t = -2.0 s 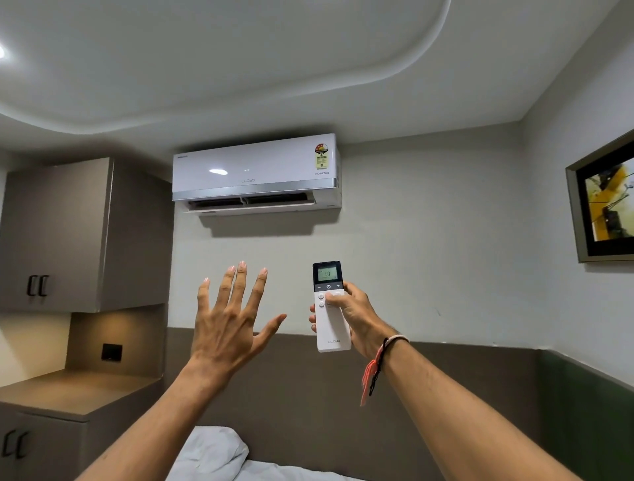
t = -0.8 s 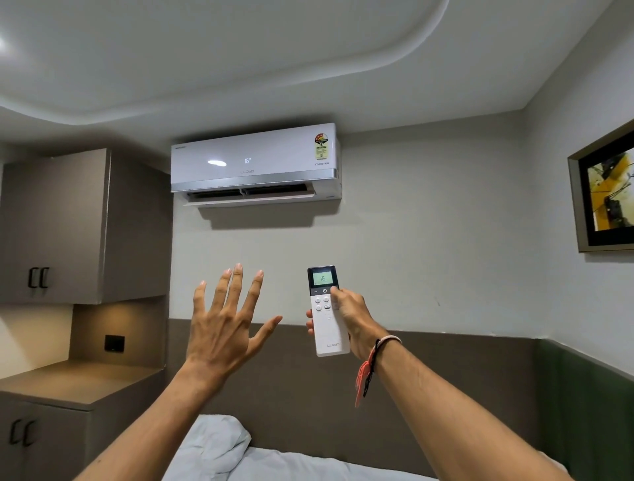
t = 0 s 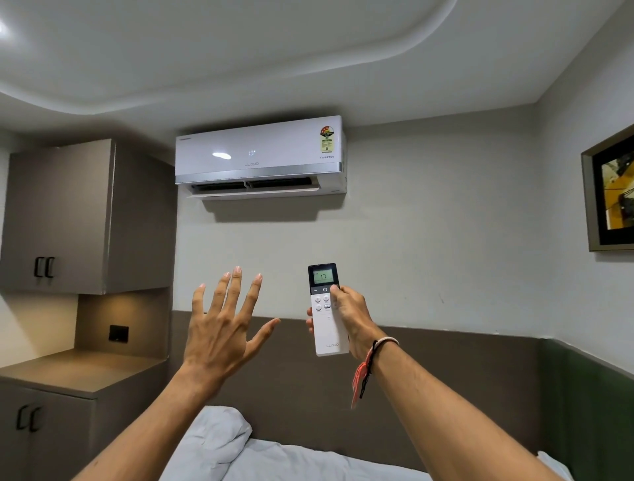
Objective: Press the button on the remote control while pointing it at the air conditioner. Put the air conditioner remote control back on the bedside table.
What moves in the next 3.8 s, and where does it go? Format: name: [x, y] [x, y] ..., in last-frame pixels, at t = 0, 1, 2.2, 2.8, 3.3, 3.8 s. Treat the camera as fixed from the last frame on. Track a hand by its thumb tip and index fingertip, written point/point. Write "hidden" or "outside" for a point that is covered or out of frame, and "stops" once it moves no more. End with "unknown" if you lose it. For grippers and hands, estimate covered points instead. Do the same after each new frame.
white and black AC remote control: [328, 309] [327, 314] outside outside outside outside
left hand: [275, 317]/[252, 292] [265, 314]/[242, 291] outside outside outside outside
right hand: [333, 288]/[322, 299] [305, 322]/[334, 297] outside outside outside outside

